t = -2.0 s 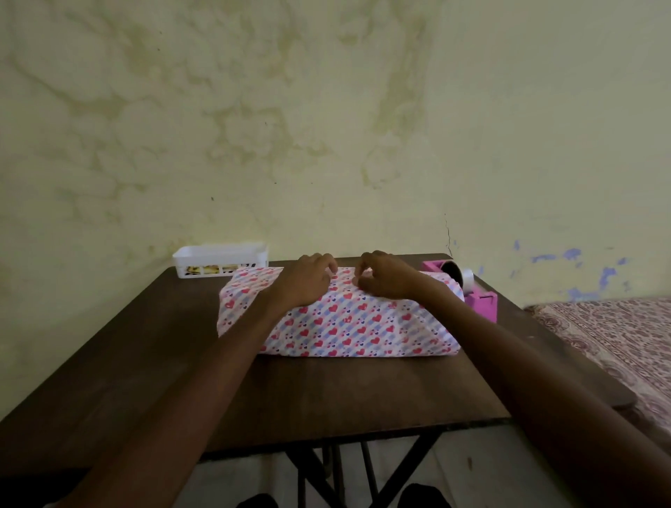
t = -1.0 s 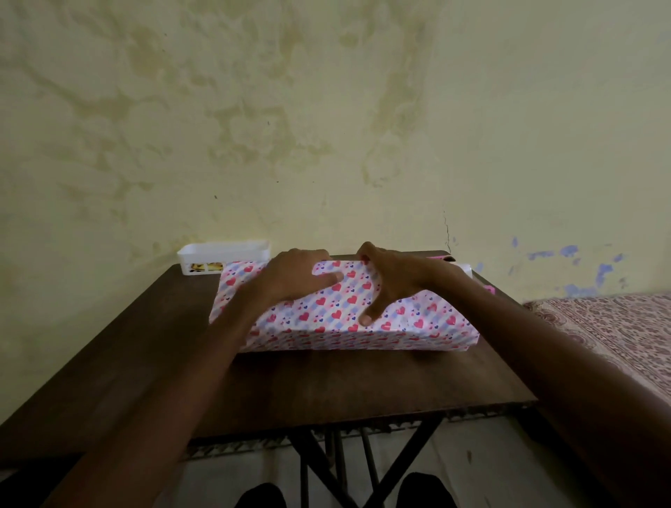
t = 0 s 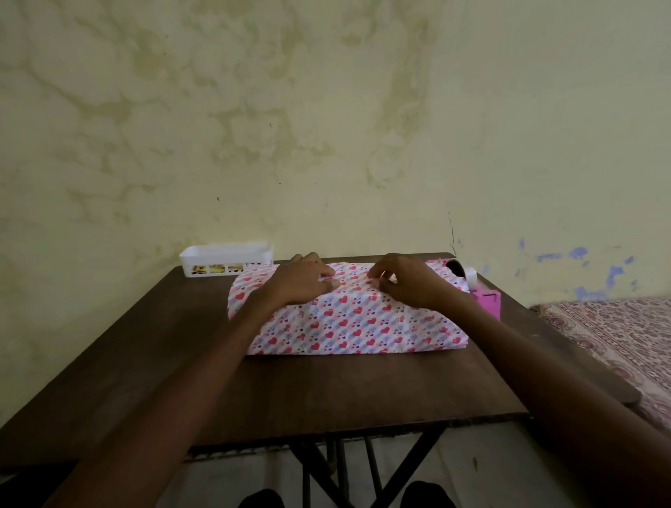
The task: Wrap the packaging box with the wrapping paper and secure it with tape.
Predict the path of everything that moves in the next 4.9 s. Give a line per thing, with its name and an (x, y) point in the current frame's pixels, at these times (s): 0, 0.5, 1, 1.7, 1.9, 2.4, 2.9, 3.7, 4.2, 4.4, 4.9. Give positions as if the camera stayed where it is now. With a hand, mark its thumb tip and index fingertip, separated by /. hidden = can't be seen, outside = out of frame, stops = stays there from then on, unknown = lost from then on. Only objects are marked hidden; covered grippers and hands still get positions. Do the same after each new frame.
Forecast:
box in heart-patterned wrapping paper: (348, 309) (349, 310) (350, 308) (354, 318) (352, 326) (354, 314) stops
left hand: (339, 280)/(334, 271) (338, 276)/(331, 270) (346, 279)/(330, 266) (345, 289)/(327, 276) (346, 296)/(323, 293) (340, 299)/(333, 293) (345, 295)/(338, 292) (333, 296)/(339, 294) (329, 295)/(340, 297) (331, 295)/(338, 297) (311, 309)/(305, 297)
right hand: (376, 281)/(369, 276) (368, 286)/(367, 270) (372, 295)/(370, 258) (371, 323)/(373, 266) (376, 312)/(382, 275) (378, 294)/(376, 282) (378, 295)/(384, 292) (408, 295)/(407, 291) (401, 270)/(392, 269) (361, 296)/(344, 286) (346, 295)/(346, 294)

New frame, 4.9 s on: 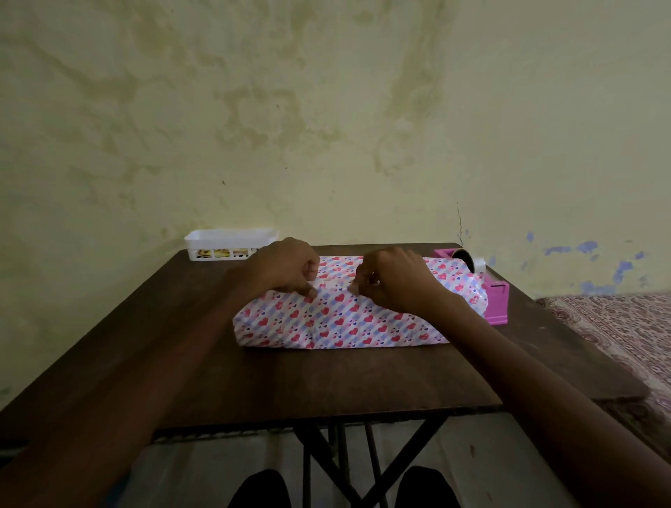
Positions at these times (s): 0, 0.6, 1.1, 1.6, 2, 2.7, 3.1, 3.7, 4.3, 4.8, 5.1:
box in heart-patterned wrapping paper: (358, 303) (357, 303) (359, 303) (357, 303) (354, 304) (355, 303) (355, 300) (350, 287) (342, 275) stops
left hand: (317, 295)/(312, 283) (311, 282)/(304, 283) (337, 281)/(338, 278) (334, 287)/(326, 284) (328, 284)/(324, 284) (332, 284)/(338, 277) (357, 291)/(357, 265) (347, 314)/(353, 278) (375, 283)/(360, 257) (369, 290)/(357, 258) (365, 289)/(356, 257)
right hand: (353, 282)/(353, 281) (346, 279)/(356, 276) (350, 281)/(353, 275) (365, 283)/(365, 279) (367, 281)/(367, 279) (366, 278)/(367, 273) (369, 273)/(364, 273) (387, 292)/(376, 267) (475, 289)/(498, 282) (491, 277)/(493, 282) (493, 284)/(493, 286)

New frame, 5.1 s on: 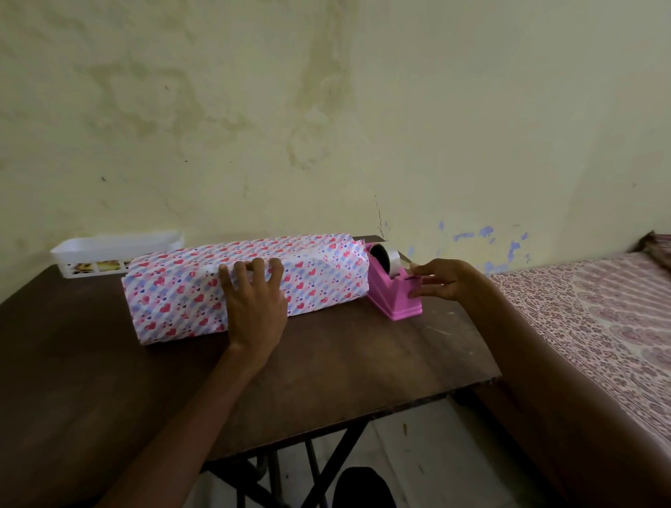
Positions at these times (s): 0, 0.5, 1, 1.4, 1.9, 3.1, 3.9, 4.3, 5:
piece of clear tape: hidden hidden hidden (414, 293) (395, 281) (260, 259) (261, 252) (262, 259) (262, 260)
left hand: (281, 295)/(267, 261) (278, 297)/(267, 262) (278, 298)/(267, 261) (279, 299)/(267, 262) (275, 298)/(268, 262) (247, 273)/(241, 244) (251, 261)/(253, 250) (244, 242)/(245, 252) (255, 244)/(252, 250)
right hand: (407, 277)/(408, 278) (414, 282)/(409, 281) (417, 279)/(409, 283) (412, 296)/(416, 301) (395, 287)/(390, 294) (264, 257)/(266, 267) (273, 243)/(263, 250) (268, 252)/(265, 258) (269, 261)/(269, 275)

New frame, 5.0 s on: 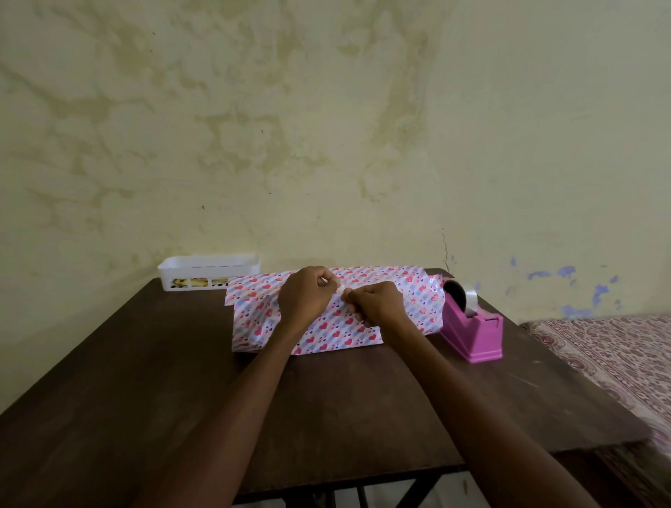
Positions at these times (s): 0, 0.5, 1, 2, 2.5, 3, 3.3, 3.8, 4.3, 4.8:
left hand: (336, 274)/(332, 279) (335, 271)/(331, 273) (336, 271)/(333, 274) (340, 269)/(334, 272) (337, 268)/(333, 270) (337, 271)/(331, 273) (334, 273)/(329, 275) (338, 276)/(326, 276) (356, 267)/(341, 256) (358, 278)/(348, 274)
right hand: (348, 291)/(348, 304) (347, 297)/(347, 306) (342, 283)/(352, 297) (353, 282)/(349, 279) (351, 282)/(351, 279) (352, 284)/(349, 281) (351, 279)/(353, 277) (350, 279)/(352, 278) (393, 281)/(375, 277) (391, 292)/(391, 293)

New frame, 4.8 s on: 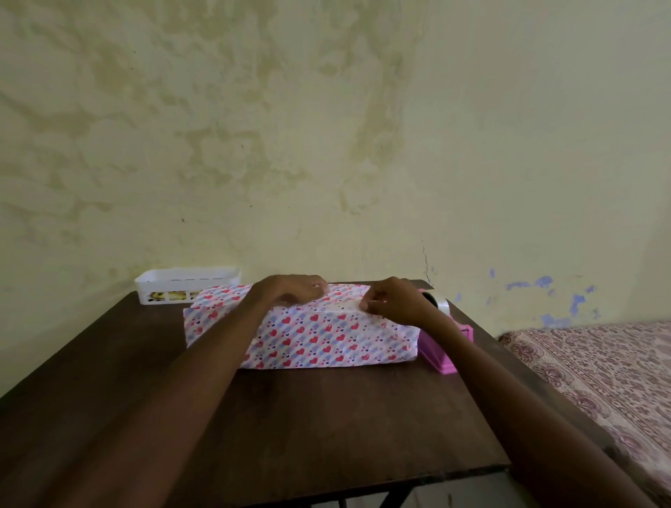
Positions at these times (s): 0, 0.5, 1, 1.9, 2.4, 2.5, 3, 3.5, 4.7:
box in heart-patterned wrapping paper: (303, 326) (305, 327) (290, 331) (290, 331) (290, 331) (290, 331) (290, 331) (300, 329) (303, 330)
piece of clear tape: hidden hidden hidden hidden hidden (474, 342) (473, 338) (403, 313) (348, 304)
left hand: (332, 291)/(324, 286) (350, 300)/(332, 280) (450, 337)/(434, 318) (465, 349)/(457, 336) (465, 345)/(460, 333) (466, 345)/(458, 334) (456, 328)/(457, 324) (357, 294)/(351, 285) (341, 302)/(332, 290)
right hand: (363, 304)/(364, 305) (409, 289)/(403, 295) (459, 312)/(462, 332) (473, 326)/(472, 329) (476, 347)/(476, 350) (473, 349)/(474, 354) (484, 346)/(482, 351) (408, 318)/(402, 317) (356, 303)/(356, 302)

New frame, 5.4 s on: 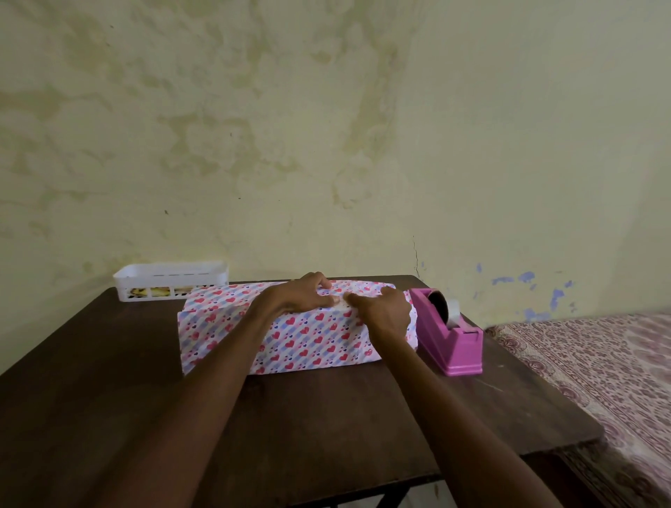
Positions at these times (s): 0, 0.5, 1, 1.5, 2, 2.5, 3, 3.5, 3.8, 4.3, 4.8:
piece of clear tape: hidden hidden hidden hidden (468, 333) (487, 344) (361, 308) (276, 291) (278, 295) (268, 305) (272, 302)
left hand: (338, 298)/(329, 286) (339, 297)/(328, 287) (442, 315)/(444, 316) (462, 339)/(457, 330) (460, 342)/(452, 334) (455, 333)/(452, 332) (305, 288)/(309, 289) (262, 303)/(255, 294) (268, 302)/(264, 302) (264, 306)/(263, 305) (264, 307)/(259, 301)
right hand: (349, 288)/(372, 295) (371, 283)/(399, 288) (485, 306)/(485, 332) (462, 323)/(466, 331) (470, 339)/(469, 345) (487, 346)/(491, 359) (371, 314)/(361, 311) (284, 293)/(280, 288) (284, 293)/(281, 288) (279, 300)/(273, 299) (281, 294)/(280, 292)

